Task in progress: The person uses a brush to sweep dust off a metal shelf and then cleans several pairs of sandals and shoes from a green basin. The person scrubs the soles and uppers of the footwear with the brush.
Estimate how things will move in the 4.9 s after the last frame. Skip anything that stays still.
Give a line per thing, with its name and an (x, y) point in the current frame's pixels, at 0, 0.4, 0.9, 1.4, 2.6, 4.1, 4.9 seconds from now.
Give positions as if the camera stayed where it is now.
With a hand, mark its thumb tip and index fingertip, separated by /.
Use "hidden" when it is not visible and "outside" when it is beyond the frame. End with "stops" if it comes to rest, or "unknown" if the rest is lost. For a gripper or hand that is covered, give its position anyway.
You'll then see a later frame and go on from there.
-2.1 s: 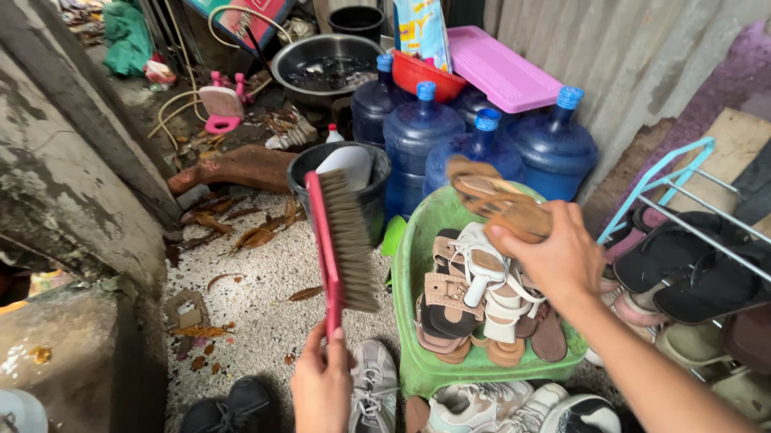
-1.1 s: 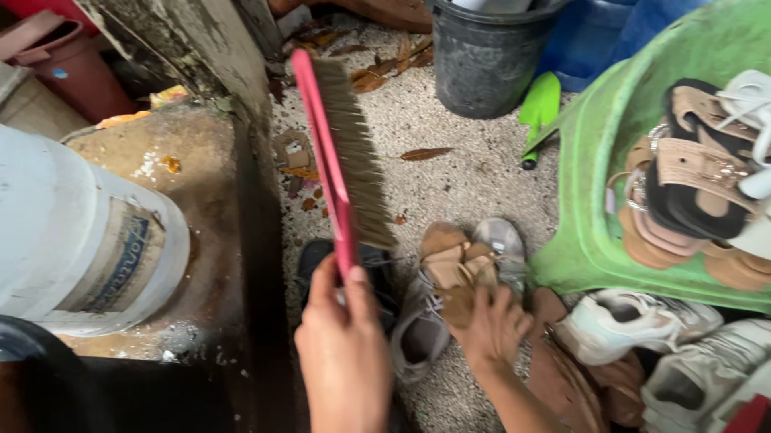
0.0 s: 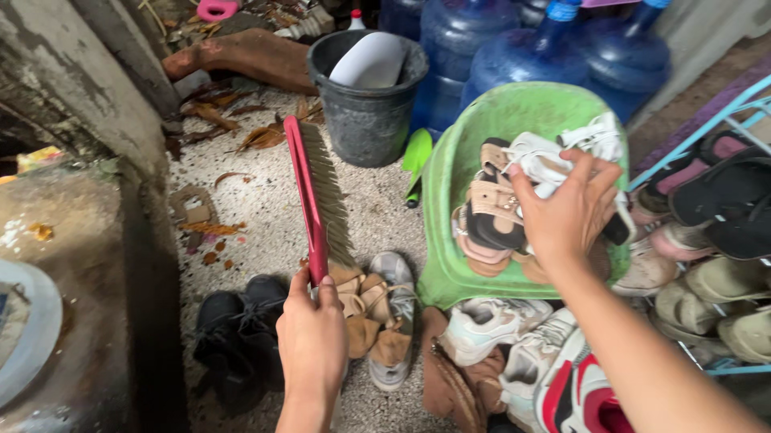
red hand brush: (313, 198) (317, 203) (270, 203) (251, 237) (317, 191) (328, 181) (252, 232)
white heeled sandal: (538, 164) (551, 165) (389, 199) (319, 320) hidden hidden hidden
white heeled sandal: (601, 154) (601, 154) (601, 154) (601, 154) (601, 154) (616, 90) (309, 322)
left hand: (325, 281)/(308, 272) (331, 276)/(320, 267) (286, 288)/(273, 278) (258, 312)/(245, 305) (328, 265)/(312, 256) (335, 261)/(320, 250) (262, 305)/(250, 300)
right hand: (514, 176)/(559, 158) (549, 170)/(567, 150) (399, 253)/(403, 211) (322, 374)/(313, 335) (618, 193)/(620, 176) (600, 169)/(624, 140) (307, 375)/(296, 347)

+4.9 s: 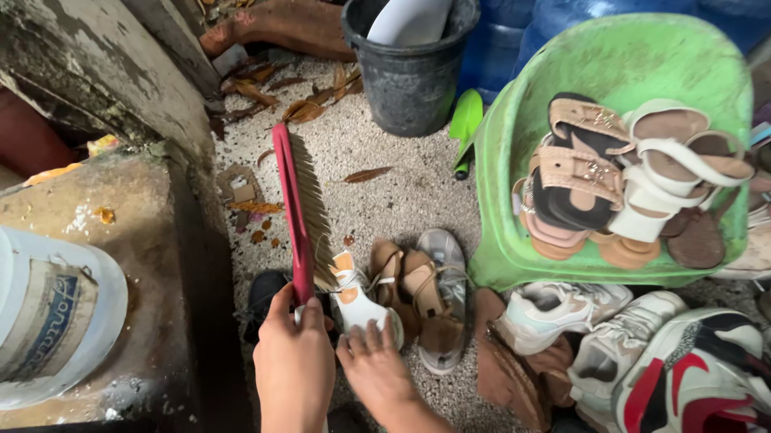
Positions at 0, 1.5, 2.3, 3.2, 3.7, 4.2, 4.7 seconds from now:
red hand brush: (300, 214) (383, 183) (386, 188) (345, 181) (339, 205) (330, 222) (349, 216)
white heeled sandal: (360, 307) (349, 341) stops
black slide with beige buckle strap: (577, 186) (577, 186) (562, 186) (555, 194) (423, 322) (421, 331) (417, 333)
black slide with beige buckle strap: (587, 127) (587, 127) (585, 131) (551, 129) (409, 266) stops
left hand: (314, 295)/(301, 288) (392, 269)/(372, 252) (394, 274)/(375, 255) (368, 271)/(353, 260) (355, 293)/(344, 277) (342, 303)/(331, 291) (358, 296)/(344, 286)
right hand: (360, 362)/(347, 332) (545, 175)/(609, 164) (545, 190)/(618, 176) (568, 191)/(573, 185) (443, 311)/(445, 306) (446, 316)/(454, 298) (403, 294)/(409, 285)

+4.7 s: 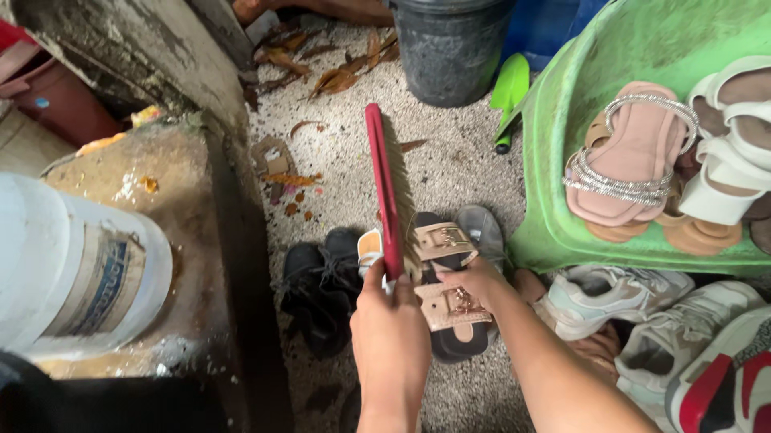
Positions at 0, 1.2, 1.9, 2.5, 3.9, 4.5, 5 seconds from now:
red hand brush: (389, 192) (394, 237) (389, 237) (362, 203) (395, 241) (391, 196) (656, 280)
black slide with beige buckle strap: (454, 315) (470, 293) (491, 302) (482, 277) (466, 304) (455, 317) (455, 317)
black slide with beige buckle strap: (442, 250) (468, 230) (500, 207) (458, 160) (506, 242) (523, 228) (553, 263)
left hand: (399, 278)/(382, 266) (408, 313)/(395, 315) (456, 286)/(442, 285) (456, 280)/(438, 267) (448, 301)/(417, 304) (409, 278)/(384, 264) outside/(536, 408)
right hand: (438, 274)/(445, 265) (488, 242)/(495, 239) (522, 213)/(515, 200) (487, 160)/(476, 152) (529, 209)/(521, 198) (548, 178)/(491, 201) (588, 239)/(550, 255)

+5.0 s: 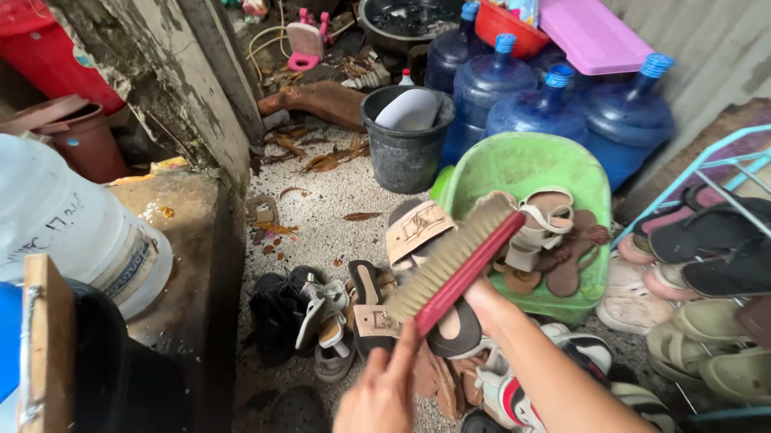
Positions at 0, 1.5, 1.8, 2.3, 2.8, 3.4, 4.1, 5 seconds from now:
red hand brush: (458, 267) (357, 271) (352, 301) (343, 273) (361, 230) (350, 266) (353, 273) (451, 309)
black slide with beige buckle strap: (431, 271) (450, 216) (469, 217) (454, 273) (456, 282) (436, 303) (425, 303) (467, 261)
left hand: (400, 374)/(399, 323) (359, 367)/(348, 337) (355, 380)/(340, 353) (343, 351)/(325, 321) (349, 337)/(331, 306) (345, 339)/(329, 316) (354, 354)/(345, 336) (402, 404)/(393, 371)
right hand: (451, 261)/(434, 270) (480, 193)/(435, 205) (498, 198)/(448, 206) (473, 247)/(434, 264) (474, 259)/(446, 268) (457, 273)/(419, 289) (443, 281)/(420, 293) (489, 243)/(436, 248)

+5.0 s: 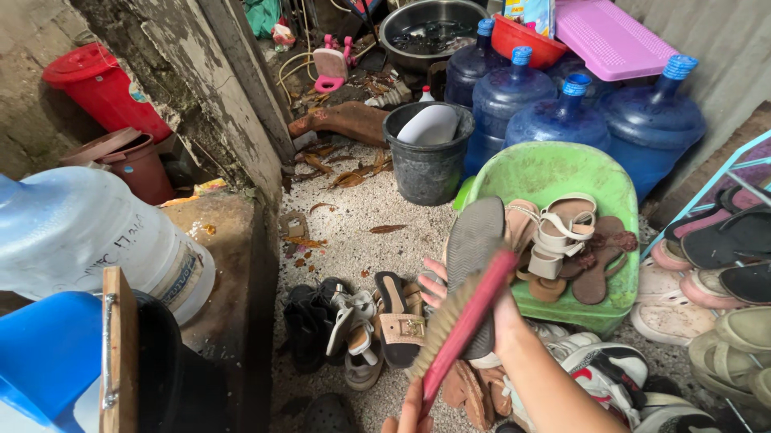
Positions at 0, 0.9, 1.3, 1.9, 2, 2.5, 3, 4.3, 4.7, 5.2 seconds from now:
red hand brush: (464, 319) (442, 312) (448, 314) (366, 269) (428, 262) (347, 270) (370, 229) (402, 303) (298, 255) (317, 256)
black slide with beige buckle strap: (475, 271) (475, 256) (457, 270) (439, 287) (435, 295) (425, 294) (430, 277) (442, 284) (444, 306) (456, 312)
left hand: (419, 412)/(409, 379) (414, 415)/(405, 381) (401, 400)/(392, 368) (365, 353)/(347, 317) (386, 355)/(371, 314) (347, 334)/(330, 303) (345, 310)/(334, 280) (336, 364)/(314, 364) (281, 323)/(256, 332) (299, 324)/(275, 334)
right hand: (495, 253)/(445, 259) (482, 254)/(448, 264) (470, 277)/(437, 288) (453, 278)/(423, 296) (447, 280)/(418, 298) (442, 284)/(407, 305) (448, 266)/(414, 295) (457, 272)/(421, 297) (463, 290)/(432, 319) (472, 296)/(440, 323)

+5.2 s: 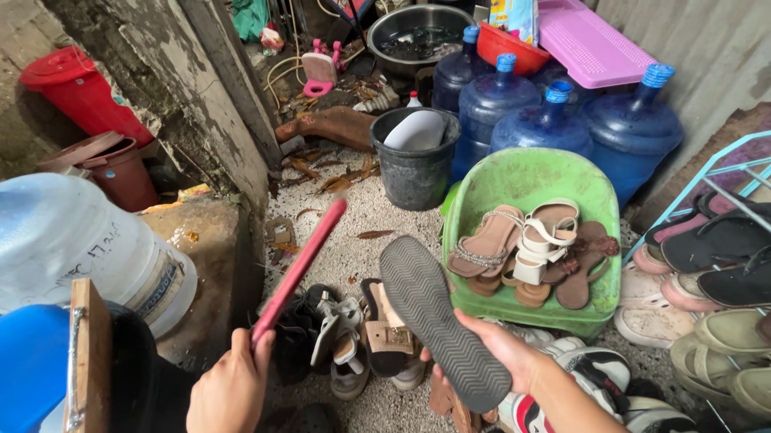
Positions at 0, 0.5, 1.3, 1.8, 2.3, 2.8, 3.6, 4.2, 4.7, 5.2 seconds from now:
red hand brush: (299, 268) (294, 255) (390, 289) (400, 250) (413, 295) (380, 332) (386, 273) (484, 116) outside hidden
black slide with beige buckle strap: (441, 322) (433, 313) (424, 298) (434, 282) (421, 266) (415, 271) (424, 309) (607, 212) outside hidden
left hand: (280, 339)/(255, 351) (281, 329)/(257, 346) (340, 349)/(319, 358) (366, 332)/(355, 339) (376, 365)/(374, 386) (357, 401)/(363, 415) (357, 327)/(356, 348) (490, 200)/(490, 226) outside unknown
right hand: (457, 306)/(426, 334) (451, 299)/(420, 323) (438, 286)/(406, 316) (443, 270)/(417, 288) (440, 282)/(415, 290) (426, 270)/(404, 289) (427, 295)/(409, 307) (614, 228)/(596, 208) outside unknown

